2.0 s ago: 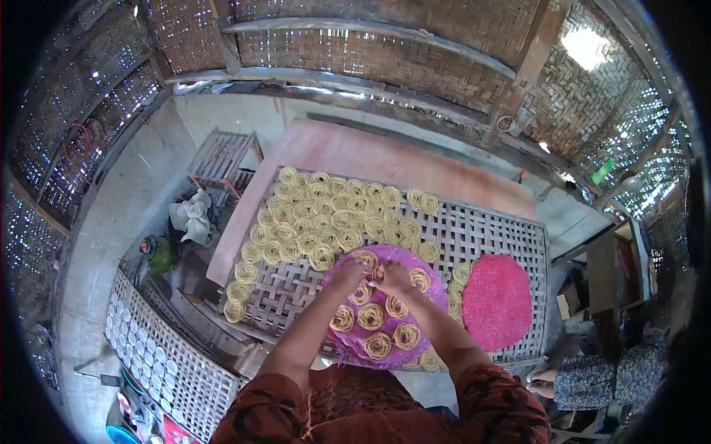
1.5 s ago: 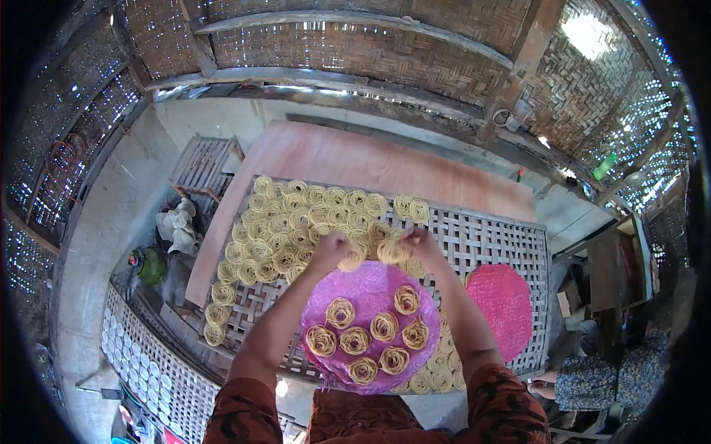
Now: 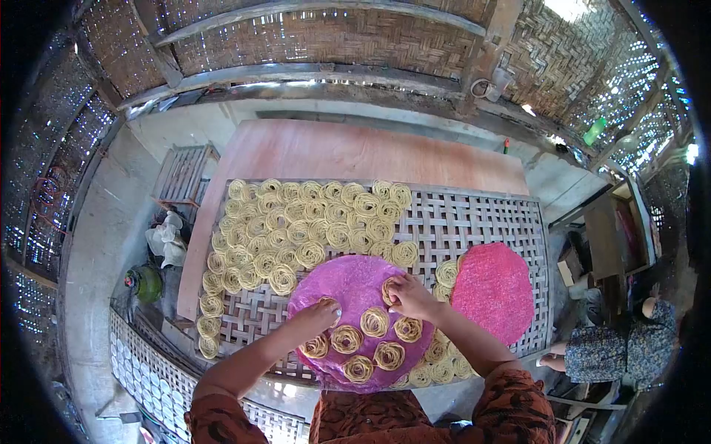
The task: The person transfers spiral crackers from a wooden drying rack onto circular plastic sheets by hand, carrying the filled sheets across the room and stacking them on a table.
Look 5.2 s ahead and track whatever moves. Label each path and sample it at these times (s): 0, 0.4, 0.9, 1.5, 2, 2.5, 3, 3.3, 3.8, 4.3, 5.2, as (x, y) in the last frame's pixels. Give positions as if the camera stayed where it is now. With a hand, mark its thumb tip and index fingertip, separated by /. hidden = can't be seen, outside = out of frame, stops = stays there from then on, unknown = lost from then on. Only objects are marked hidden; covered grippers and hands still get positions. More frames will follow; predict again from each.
yellow spiral cracker: (328, 307) (347, 251) (386, 212) hidden hidden hidden hidden hidden hidden hidden hidden
yellow spiral cracker: (391, 292) (407, 233) (405, 212) (415, 213) (412, 214) (412, 214) (412, 214) (412, 214) (412, 214) hidden hidden
yellow spiral cracker: (374, 323) (374, 323) (374, 323) (379, 325) (380, 321) (406, 251) (420, 238) (420, 238) (420, 238) (420, 238) hidden
yellow spiral cracker: (409, 329) (409, 329) (409, 329) (409, 329) (409, 329) (431, 282) (447, 224) (429, 221) (431, 225) hidden hidden
yellow spiral cracker: (345, 340) (345, 340) (345, 340) (345, 340) (345, 340) (345, 340) (345, 340) (345, 340) (347, 338) (371, 242) (388, 221)
yellow spiral cracker: (389, 355) (389, 355) (389, 355) (389, 355) (389, 355) (389, 355) (389, 355) (389, 355) (383, 354) (430, 217) (440, 194)
left hand: (332, 320)/(336, 313) (347, 236)/(344, 235) (395, 204)/(397, 204) (383, 322)/(388, 313) (378, 330)/(382, 324) (405, 248)/(403, 246) (407, 244)/(405, 233) (350, 316)/(349, 305) (344, 354)/(347, 347) (361, 234)/(366, 232) (386, 219)/(386, 213)
right hand: (391, 307)/(397, 298) (414, 231)/(413, 227) (412, 204)/(410, 202) (422, 208)/(423, 204) (409, 296)/(410, 287) (448, 281)/(448, 276) (456, 219)/(456, 214) (439, 219)/(441, 212) (383, 372)/(388, 362) (437, 214)/(437, 209) (449, 192)/(450, 186)

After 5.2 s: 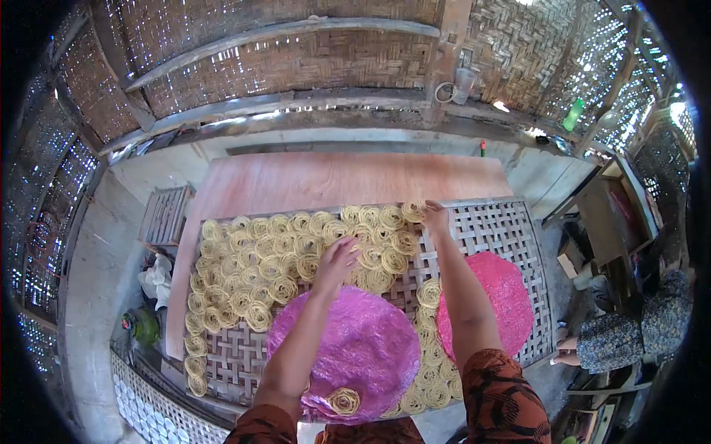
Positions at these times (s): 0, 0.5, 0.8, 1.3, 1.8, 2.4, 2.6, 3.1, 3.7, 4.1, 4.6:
light purple round plastic sheet: (344, 353) (344, 353) (344, 353) (344, 353) (344, 353) (344, 353) (344, 353) (346, 360) (341, 377) (371, 336) (451, 285)
red round plastic sheet: hidden hidden hidden hidden hidden hidden hidden hidden (354, 330) (342, 371) (352, 352)
yellow spiral cracker: (286, 383) (286, 381) (288, 383) (314, 353) (402, 267) (428, 269) (408, 284) (417, 292) (417, 292) (417, 292) hidden
yellow spiral cracker: (344, 401) (334, 402) (338, 394) (424, 230) (421, 237) (421, 237) (421, 237) (421, 237) (421, 237) (421, 237) hidden
left hand: (347, 246)/(349, 240) (308, 398)/(298, 382) (305, 395)/(299, 381) (302, 331)/(298, 328) (387, 250)/(386, 246) (388, 366)/(385, 351) (386, 388)/(381, 374) (348, 365)/(343, 352) (257, 352)/(250, 341) (324, 363)/(315, 351) (331, 347)/(316, 329)
right hand: (421, 207)/(422, 200) (329, 407)/(335, 399) (339, 395)/(345, 387) (433, 227)/(433, 223) (404, 273)/(405, 262) (424, 263)/(427, 251) (418, 273)/(416, 264) (394, 329)/(392, 321) (408, 364)/(400, 359) (438, 344)/(434, 340) (537, 270)/(536, 253)

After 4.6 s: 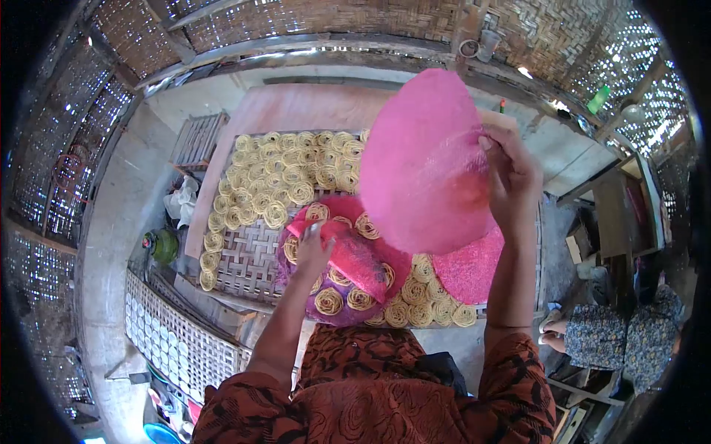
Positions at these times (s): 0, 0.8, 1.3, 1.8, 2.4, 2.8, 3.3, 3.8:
light purple round plastic sheet: (428, 166) (337, 216) (343, 210) (333, 244) (333, 244) (333, 244) (333, 246) (470, 223)
red round plastic sheet: (350, 246) (352, 264) (332, 258) (392, 264) (377, 296) (390, 271) (387, 282) (347, 258)
yellow spiral cracker: hidden hidden hidden (340, 288) (362, 268) (423, 180) (423, 187) hidden
left hand: (332, 238)/(323, 221) (308, 247)/(302, 230) (284, 267)/(285, 261) (296, 300)/(296, 293) (313, 295)/(309, 280) (306, 298)/(300, 286) (301, 296)/(298, 283) (300, 285)/(295, 274)
right hand: (487, 148)/(483, 132) (358, 247)/(344, 237) (356, 244)/(340, 235) (338, 260)/(334, 251) (369, 262)/(366, 254) (431, 179)/(431, 168) (382, 215)/(385, 203) (526, 229)/(525, 222)

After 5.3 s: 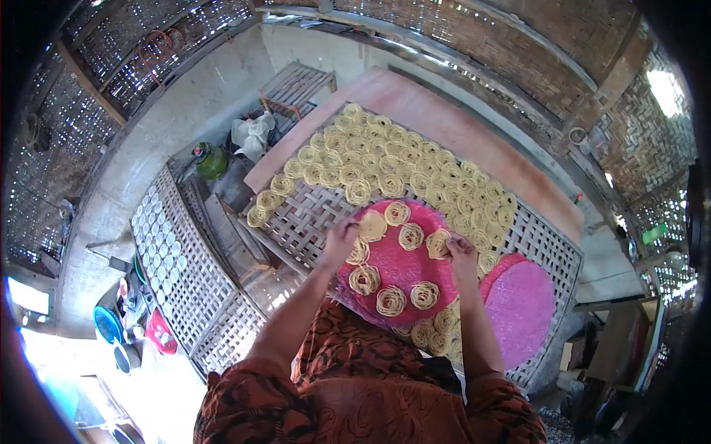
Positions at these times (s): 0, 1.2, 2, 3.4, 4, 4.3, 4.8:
red round plastic sheet: (402, 262) (402, 262) (402, 262) (379, 249) (372, 239) (367, 235) (359, 230)
yellow spiral cracker: (372, 226) (253, 214) (268, 227) stops
yellow spiral cracker: (440, 244) (282, 205) (283, 211) stops
yellow spiral cracker: (357, 251) (357, 251) (356, 252) (298, 197) stops
yellow spiral cracker: (373, 228) (373, 228) (373, 228) (343, 184) (347, 184) (347, 184) hidden
yellow spiral cracker: (397, 213) (397, 213) (397, 213) hidden (369, 203) (379, 191) (332, 187)
left hand: (355, 229)/(357, 227) (239, 199)/(245, 194) (263, 200)/(268, 196) (325, 264)/(339, 258) (321, 262)/(334, 256) (317, 265)/(337, 254) (317, 267)/(335, 255)
right hand: (446, 240)/(445, 234) (280, 202)/(284, 195) (357, 247)/(366, 248) (336, 187)/(340, 183) (360, 204)/(364, 199) (379, 191)/(385, 189) (348, 193)/(353, 189)

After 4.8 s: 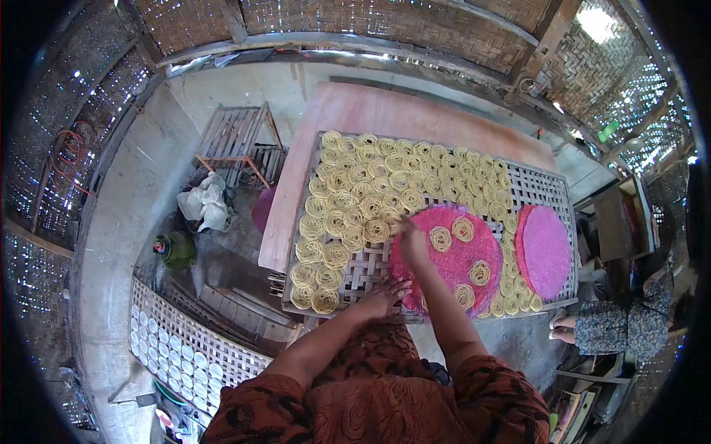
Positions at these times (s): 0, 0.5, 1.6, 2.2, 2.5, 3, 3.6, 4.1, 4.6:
yellow spiral cracker: (440, 239) (438, 256) (394, 292) (357, 283) (360, 274) (359, 281) hidden hidden hidden
yellow spiral cracker: (463, 230) (458, 229) (458, 230) (489, 236) (495, 241) (360, 302) (349, 300) stops
yellow spiral cracker: (480, 272) (480, 272) (480, 272) (480, 272) (480, 272) (480, 272) (462, 285) (478, 285) (470, 279)
yellow spiral cracker: (428, 300) (428, 300) (428, 300) (428, 300) (428, 300) (428, 300) (428, 300) (446, 299) (437, 314)
left hand: (398, 309)/(411, 289) (439, 269)/(440, 263) (389, 294)/(391, 288) (347, 287)/(348, 282) (349, 279)/(350, 273) (348, 290)/(353, 279) (408, 297)/(411, 282) (432, 293)/(433, 280) (404, 312)/(399, 307)
right hand: (397, 230)/(400, 224) (464, 225)/(464, 225) (450, 236)/(458, 225) (501, 235)/(496, 235) (507, 241)/(502, 235) (366, 296)/(365, 290) (442, 281)/(455, 269) (473, 279)/(471, 280) (454, 263)/(448, 260)

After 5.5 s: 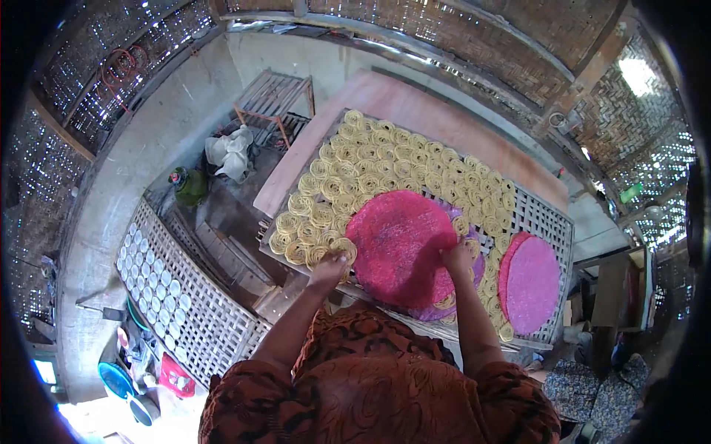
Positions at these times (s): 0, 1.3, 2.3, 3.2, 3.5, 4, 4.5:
red round plastic sheet: (401, 249) (537, 278) stops
dark purple round plastic sheet: (472, 266) (440, 263) (472, 275) stops
yellow spiral cracker: hidden (399, 240) (450, 267) (363, 257) (340, 260) (344, 218) hidden
yellow spiral cracker: hidden (472, 250) (510, 263) (409, 247) (367, 239) (377, 221) hidden
left hand: (346, 264)/(344, 257) (383, 250)/(375, 235) (448, 264)/(451, 255) (364, 258)/(362, 254) (336, 256)/(334, 253) (348, 213)/(344, 204) (455, 241)/(462, 234)
right hand: (442, 250)/(462, 240) (487, 271)/(489, 273) (505, 269)/(508, 260) (422, 245)/(419, 235) (374, 251)/(367, 241) (389, 231)/(381, 220) (487, 245)/(490, 238)

